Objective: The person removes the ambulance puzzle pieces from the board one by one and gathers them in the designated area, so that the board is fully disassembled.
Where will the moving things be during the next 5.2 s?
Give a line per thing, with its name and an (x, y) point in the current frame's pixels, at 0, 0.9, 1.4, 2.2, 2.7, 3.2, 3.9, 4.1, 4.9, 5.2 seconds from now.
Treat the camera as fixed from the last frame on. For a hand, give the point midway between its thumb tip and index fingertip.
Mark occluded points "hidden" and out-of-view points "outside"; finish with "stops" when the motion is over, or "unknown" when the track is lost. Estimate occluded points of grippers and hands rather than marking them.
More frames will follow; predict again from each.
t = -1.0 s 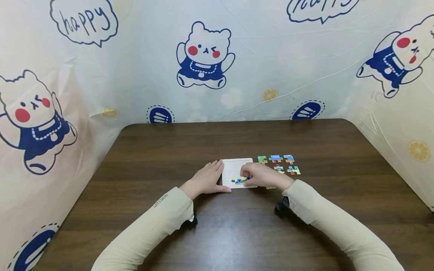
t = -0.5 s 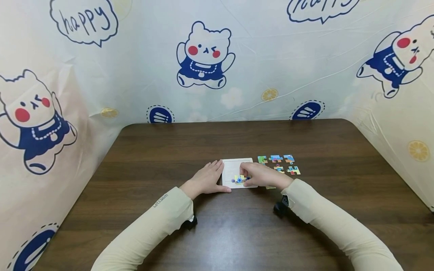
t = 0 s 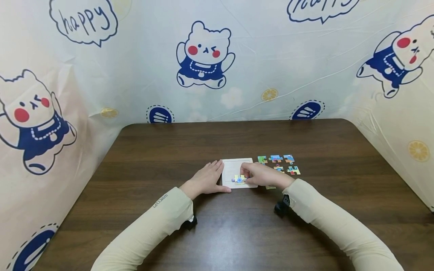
yellow puzzle edge piece with blue wheel: (239, 179) (241, 178) (246, 176) (259, 171) (269, 172) (276, 175) (283, 183) stops
right hand: (238, 180) (239, 177) (243, 175) (258, 170) (267, 171) (274, 174) (282, 181) (282, 181) (281, 181) (278, 177)

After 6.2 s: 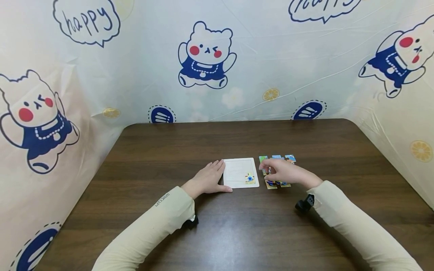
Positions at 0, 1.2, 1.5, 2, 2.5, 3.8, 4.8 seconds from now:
yellow puzzle corner piece with blue wheel: (250, 179) (250, 179) (250, 179) (250, 178) (250, 179) (264, 172) hidden
right hand: (257, 175) (245, 179) (245, 178) (245, 177) (244, 179) (258, 172) unknown

